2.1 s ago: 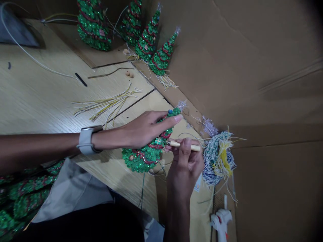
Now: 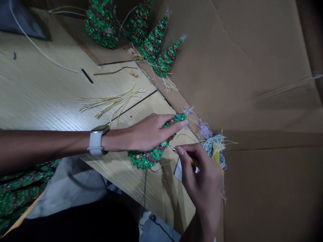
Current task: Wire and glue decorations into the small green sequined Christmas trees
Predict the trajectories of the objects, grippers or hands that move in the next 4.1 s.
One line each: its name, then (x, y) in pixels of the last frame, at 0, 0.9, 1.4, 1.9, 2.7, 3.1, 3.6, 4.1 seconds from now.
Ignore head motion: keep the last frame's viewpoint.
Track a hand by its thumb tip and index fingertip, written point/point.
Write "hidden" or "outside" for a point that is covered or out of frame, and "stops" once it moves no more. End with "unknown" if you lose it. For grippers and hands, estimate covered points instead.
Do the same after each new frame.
cream-handled craft pick tool: (182, 153) (174, 159) (170, 156) (169, 156) (169, 156) (173, 153) (169, 151) (167, 153)
right hand: (179, 152)/(178, 155) (173, 159)/(170, 154) (169, 157)/(166, 152) (167, 157)/(167, 150) (169, 156)/(166, 150) (170, 152)/(165, 145) (169, 151)/(165, 145) (165, 153)/(166, 147)

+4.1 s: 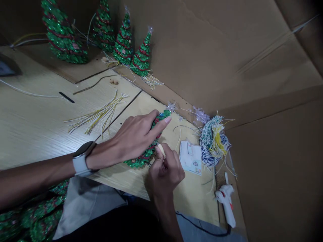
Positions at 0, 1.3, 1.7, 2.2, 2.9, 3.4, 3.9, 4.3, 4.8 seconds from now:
small green sequined Christmas tree: (147, 143) (148, 139) (149, 133) (151, 136) (151, 136) (148, 136) (146, 133) stops
cream-handled craft pick tool: (161, 149) (166, 149) (200, 157) (219, 167) (210, 169) (205, 168) (199, 167) (197, 166) hidden
left hand: (169, 120)/(156, 129) (167, 119)/(157, 127) (162, 115)/(156, 122) (159, 123)/(157, 124) (159, 123)/(158, 126) (155, 121)/(157, 120) (162, 170)/(164, 166) (186, 173)/(190, 158) (190, 176)/(192, 159)
right hand: (159, 150)/(158, 144) (165, 149)/(160, 144) (195, 156)/(192, 152) (212, 161)/(207, 155) (210, 168)/(206, 164) (204, 166)/(200, 162) (198, 167)/(195, 157) (198, 168)/(195, 156) (197, 170)/(194, 155)

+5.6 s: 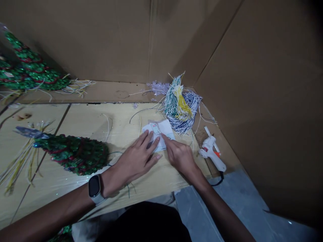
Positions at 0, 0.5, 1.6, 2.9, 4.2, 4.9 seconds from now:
cream-handled craft pick tool: hidden hidden hidden (166, 146) hidden (162, 138)
left hand: (160, 158)/(160, 139) (159, 156)/(159, 139) (159, 154)/(159, 141) (153, 152)/(157, 137) (151, 155)/(159, 136) (153, 152)/(158, 138)

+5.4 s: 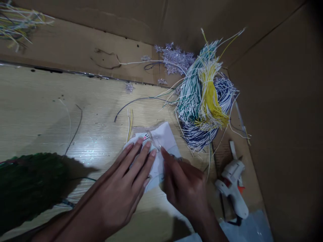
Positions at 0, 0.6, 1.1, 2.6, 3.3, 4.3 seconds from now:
cream-handled craft pick tool: (164, 156) (174, 175) (173, 172) (168, 163) (167, 162) (168, 164)
right hand: (167, 170)/(162, 149) (169, 170)/(162, 154) (169, 167)/(162, 151) (168, 166)/(166, 165) (168, 166)/(167, 170) (167, 165)/(167, 171)

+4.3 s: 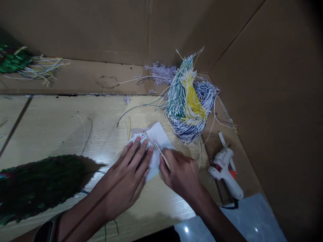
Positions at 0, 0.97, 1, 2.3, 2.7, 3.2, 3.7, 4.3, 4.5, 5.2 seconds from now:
cream-handled craft pick tool: (164, 157) (162, 154) (163, 154) (159, 160) (165, 163) (169, 168) (167, 168) (164, 169) (163, 168) (160, 171)
white sticker packet in clear plastic: (151, 149) (151, 149) (151, 149) (140, 152) (140, 155) (139, 157) (139, 159) stops
left hand: (148, 173)/(154, 150) (147, 171)/(154, 151) (147, 171)/(154, 151) (139, 141)/(134, 145) unknown
right hand: (163, 157)/(164, 162) (160, 154)/(161, 156) (159, 154)/(161, 156) (158, 163)/(158, 165) (162, 162)/(163, 164) (163, 166)/(164, 168) (161, 166)/(161, 167) (159, 166)/(160, 170) (158, 166)/(159, 170) (158, 167)/(157, 172)

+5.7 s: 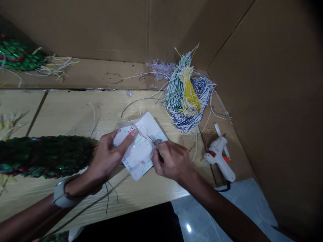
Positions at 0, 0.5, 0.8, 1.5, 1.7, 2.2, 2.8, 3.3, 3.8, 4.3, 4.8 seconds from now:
right hand: (156, 151)/(156, 154) (155, 151)/(156, 154) (156, 150)/(156, 154) (155, 149)/(155, 152) (155, 149)/(155, 153) (155, 148)/(155, 152) (155, 148)/(155, 151) (155, 144)/(156, 147) (157, 150)/(156, 152) (157, 152)/(155, 157) (160, 150)/(159, 158)

